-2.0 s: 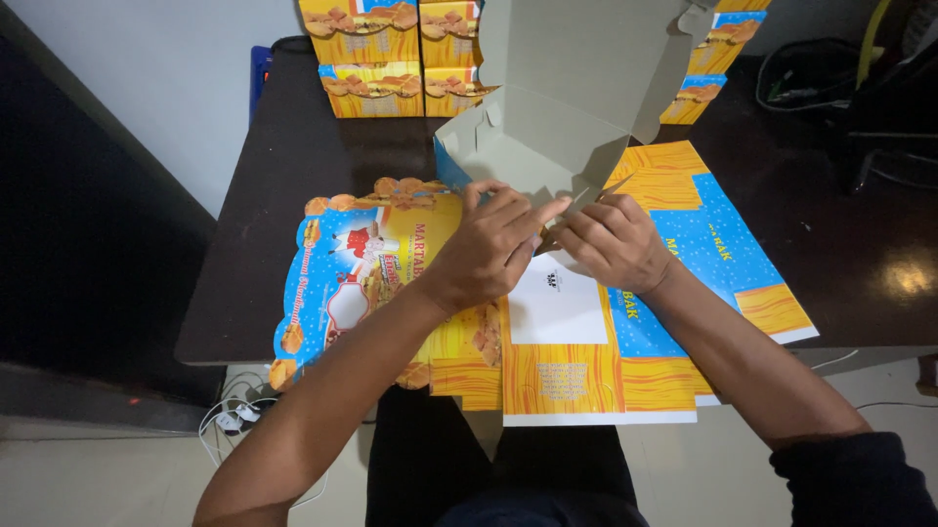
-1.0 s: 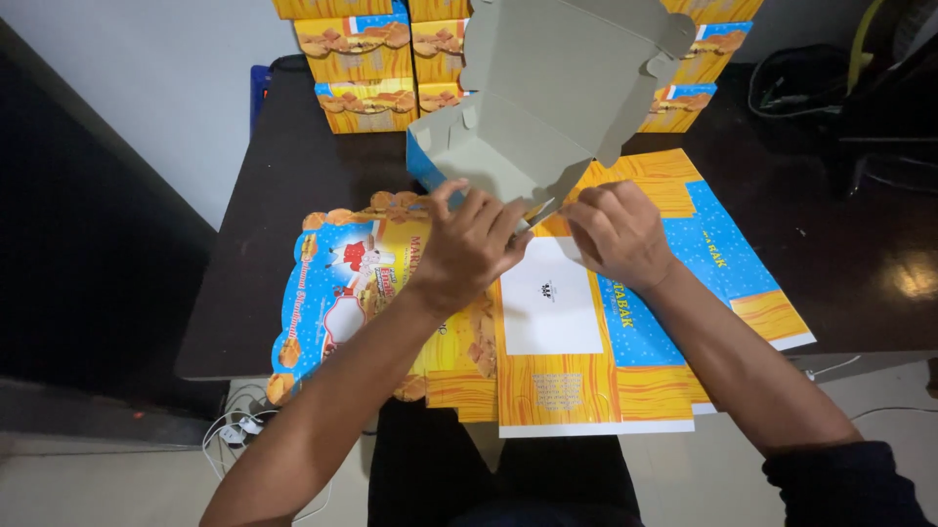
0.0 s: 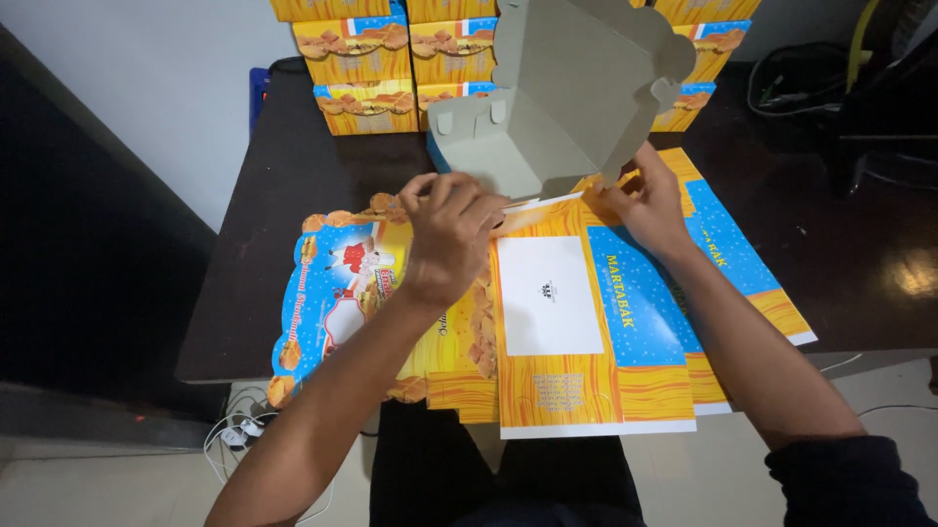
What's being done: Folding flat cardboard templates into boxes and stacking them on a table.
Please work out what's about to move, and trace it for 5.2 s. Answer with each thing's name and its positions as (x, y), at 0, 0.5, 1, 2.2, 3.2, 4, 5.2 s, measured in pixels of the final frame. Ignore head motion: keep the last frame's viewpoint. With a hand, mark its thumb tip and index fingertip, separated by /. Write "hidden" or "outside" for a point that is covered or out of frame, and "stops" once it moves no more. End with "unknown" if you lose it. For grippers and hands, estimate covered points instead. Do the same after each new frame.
yellow and blue martabak cardboard box: (545, 124) (535, 134) (526, 139) (520, 131) (524, 124) (531, 125) (531, 140)
left hand: (499, 207)/(509, 206) (501, 212)/(501, 225) (540, 228)/(536, 223) (541, 209)/(557, 195) (545, 217)/(569, 192) (554, 230)/(559, 203) (531, 226)/(541, 217)
right hand: (606, 180)/(609, 159) (588, 208)/(593, 198) (560, 237)/(575, 220) (551, 233)/(554, 232) (559, 227)/(561, 227) (558, 228)/(593, 195) (550, 240)/(577, 201)

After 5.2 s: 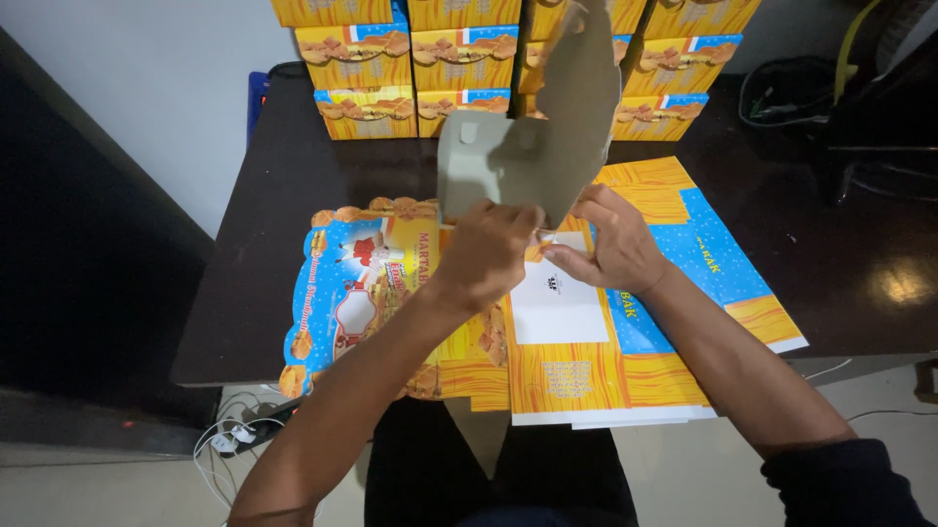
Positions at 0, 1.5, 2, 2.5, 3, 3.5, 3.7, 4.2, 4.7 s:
yellow and blue martabak cardboard box: (528, 154) (549, 155) (548, 158) (526, 182) (533, 185) (526, 174) (522, 162) (520, 157) (508, 151)
left hand: (526, 236)/(537, 227) (464, 97)/(464, 79) (437, 142)/(447, 133) (476, 92)/(460, 97) (663, 192)/(581, 182) (583, 130)/(584, 127) (593, 140)/(601, 130) (573, 112)/(579, 102) (587, 143)/(575, 144)
right hand: (547, 250)/(572, 212) (603, 200)/(643, 168) (613, 201)/(644, 161) (595, 206)/(621, 174) (614, 158)/(622, 128) (653, 131)/(663, 124) (627, 165)/(602, 147) (595, 167)/(604, 172) (622, 124)/(622, 143)

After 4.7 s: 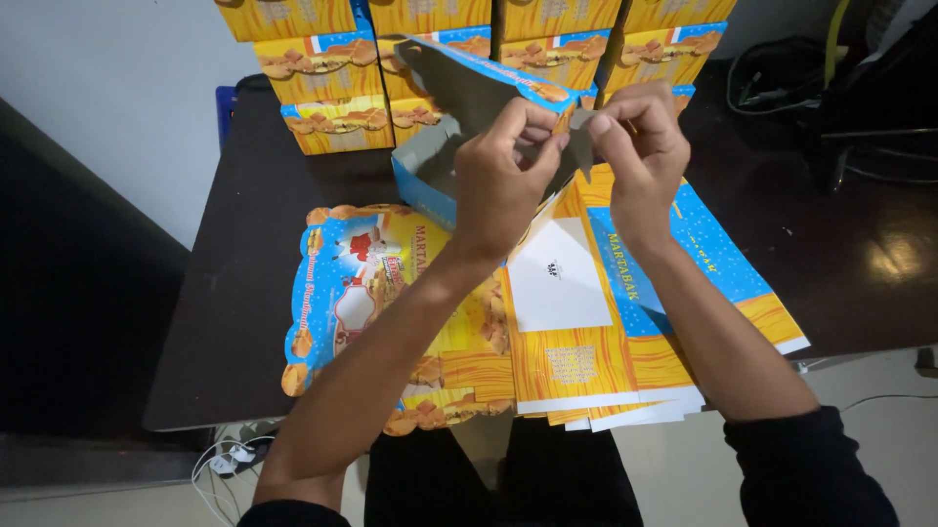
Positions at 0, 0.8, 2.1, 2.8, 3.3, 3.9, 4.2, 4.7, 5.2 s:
yellow and blue martabak cardboard box: (491, 146) (482, 151) (482, 151) (480, 154) (479, 155) (473, 172) (474, 169) (477, 160) (477, 162)
left hand: (568, 134)/(556, 136) (558, 149)/(548, 153) (546, 139)/(546, 136) (533, 146)/(541, 136) (535, 149)/(540, 143) (553, 150)/(552, 152) (556, 149)/(549, 160) (556, 149)/(551, 141) (563, 155)/(555, 149)
right hand: (601, 115)/(603, 134) (572, 132)/(587, 144) (561, 142)/(577, 145) (538, 171)/(568, 111) (540, 172)/(560, 113) (561, 164)/(586, 136) (559, 161)/(584, 143) (580, 148)/(592, 123) (579, 143)/(608, 125)

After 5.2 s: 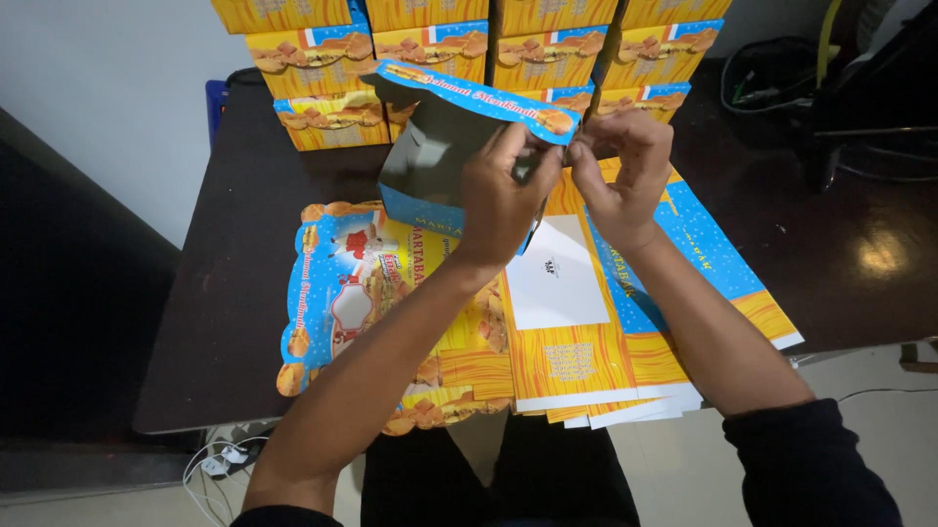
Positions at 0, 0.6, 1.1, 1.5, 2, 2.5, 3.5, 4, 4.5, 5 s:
yellow and blue martabak cardboard box: (475, 158) (477, 163) (473, 160) (474, 153) (483, 148) (477, 159) (481, 144) (585, 149) (588, 211) (598, 207)
left hand: (561, 152)/(553, 146) (571, 164)/(558, 166) (556, 151)/(546, 150) (548, 150)/(545, 146) (537, 142)/(531, 135) (568, 153)/(552, 141) (554, 140)/(549, 135) (521, 124)/(539, 120) (606, 206)/(632, 117) (630, 244)/(708, 206)
right hand: (578, 139)/(607, 122) (597, 146)/(606, 135) (570, 158)/(594, 124) (549, 154)/(577, 109) (542, 151)/(563, 111) (550, 142)/(565, 112) (551, 144)/(568, 118) (660, 85)/(667, 86) (631, 126)/(645, 147) (615, 137)/(627, 106)

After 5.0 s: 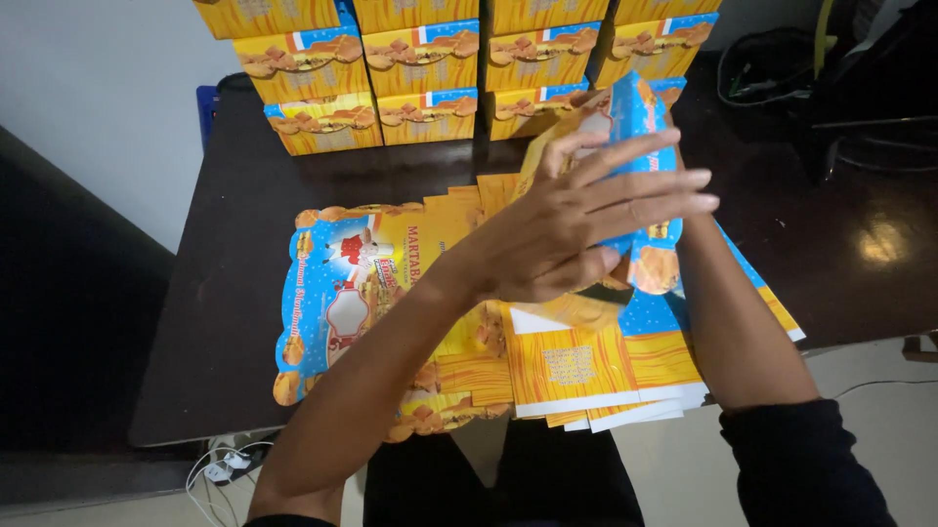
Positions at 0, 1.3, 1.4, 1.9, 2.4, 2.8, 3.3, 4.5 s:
yellow and blue martabak cardboard box: (594, 205) (461, 161) (462, 161) (461, 160) (490, 145) (491, 152) stops
left hand: (625, 242)/(704, 202) (575, 131)/(545, 133) (568, 131)/(541, 142) (555, 121)/(553, 123) (592, 133)/(601, 93) (564, 139)/(572, 133) (553, 173)/(577, 149) (567, 176)/(596, 67)
right hand: (610, 134)/(621, 102) (571, 163)/(582, 160) (570, 162)/(581, 162) (568, 165)/(574, 169) (622, 146)/(632, 148) (579, 189)/(607, 182) (596, 172)/(612, 177) (597, 145)/(611, 152)

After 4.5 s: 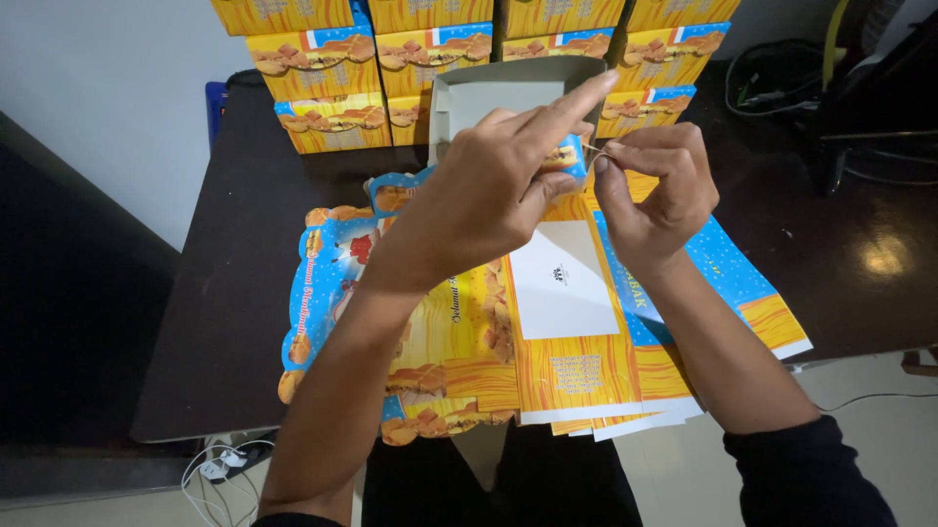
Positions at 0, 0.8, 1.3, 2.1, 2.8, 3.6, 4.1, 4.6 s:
yellow and blue martabak cardboard box: (501, 158) (499, 155) (495, 161) (509, 154) (559, 152) (567, 179) (563, 182) (552, 177)
left hand: (573, 183)/(606, 75) (574, 188)/(617, 89) (576, 185)/(611, 99) (569, 155)/(584, 72) (497, 118)/(496, 107) (508, 132)/(515, 146) (500, 131)/(488, 136) (491, 123)/(478, 125)
right hand: (605, 152)/(618, 160) (600, 153)/(610, 162) (595, 163)/(604, 153) (603, 154)/(624, 130) (668, 81)/(683, 87) (613, 110)/(636, 118) (592, 116)/(591, 131) (585, 121)/(575, 146)

